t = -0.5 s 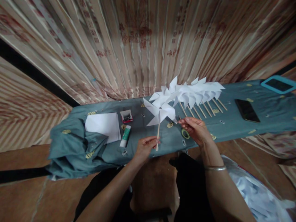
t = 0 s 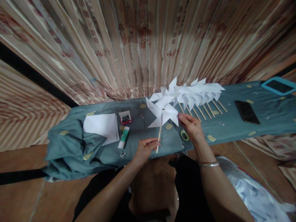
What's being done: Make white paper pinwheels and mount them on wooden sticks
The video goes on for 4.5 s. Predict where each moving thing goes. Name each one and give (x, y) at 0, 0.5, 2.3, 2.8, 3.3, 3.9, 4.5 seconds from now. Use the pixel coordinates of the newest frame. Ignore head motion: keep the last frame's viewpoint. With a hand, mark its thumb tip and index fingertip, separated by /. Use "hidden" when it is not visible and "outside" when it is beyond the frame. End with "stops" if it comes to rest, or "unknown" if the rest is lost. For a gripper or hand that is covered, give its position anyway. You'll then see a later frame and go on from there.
white paper pinwheel on wooden stick: (163, 112) (160, 112) (158, 111) (158, 110) (156, 109) (183, 96) (162, 101)
right hand: (178, 116)/(179, 115) (172, 119)/(173, 121) (158, 128)/(161, 131) (167, 123)/(168, 125) (154, 134)/(155, 134) (176, 122)/(177, 123) (168, 118)/(168, 120)

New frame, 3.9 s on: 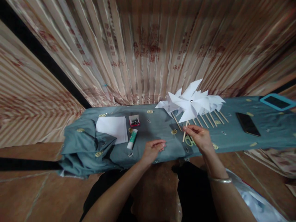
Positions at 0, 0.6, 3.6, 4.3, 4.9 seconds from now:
white paper pinwheel on wooden stick: (191, 104) (170, 108) (171, 113) stops
black smartphone: (248, 124) (248, 124) (240, 196) hidden hidden
left hand: (168, 143)/(166, 142) (167, 145)/(167, 143) (174, 168)/(174, 158) unknown
right hand: (182, 127)/(183, 128) (173, 124)/(174, 125) (247, 211)/(233, 194) outside outside

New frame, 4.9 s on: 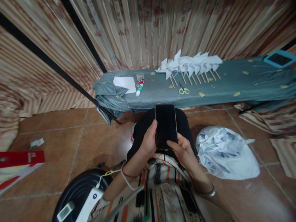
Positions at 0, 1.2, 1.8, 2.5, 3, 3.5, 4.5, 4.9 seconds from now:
right hand: (166, 141)/(166, 136) (165, 141)/(165, 137) (172, 137)/(166, 131) (171, 135)/(165, 130) (176, 131)/(166, 132) (188, 124)/(168, 129) (178, 123)/(173, 117) (177, 123)/(173, 120)

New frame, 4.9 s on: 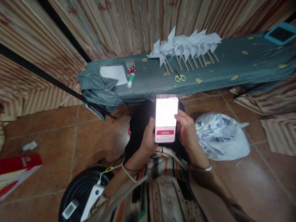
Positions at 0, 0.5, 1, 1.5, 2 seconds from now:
right hand: (174, 116)/(168, 113) (173, 115)/(168, 112) (173, 115)/(168, 113) (170, 122)/(166, 118) (169, 122)/(166, 118)

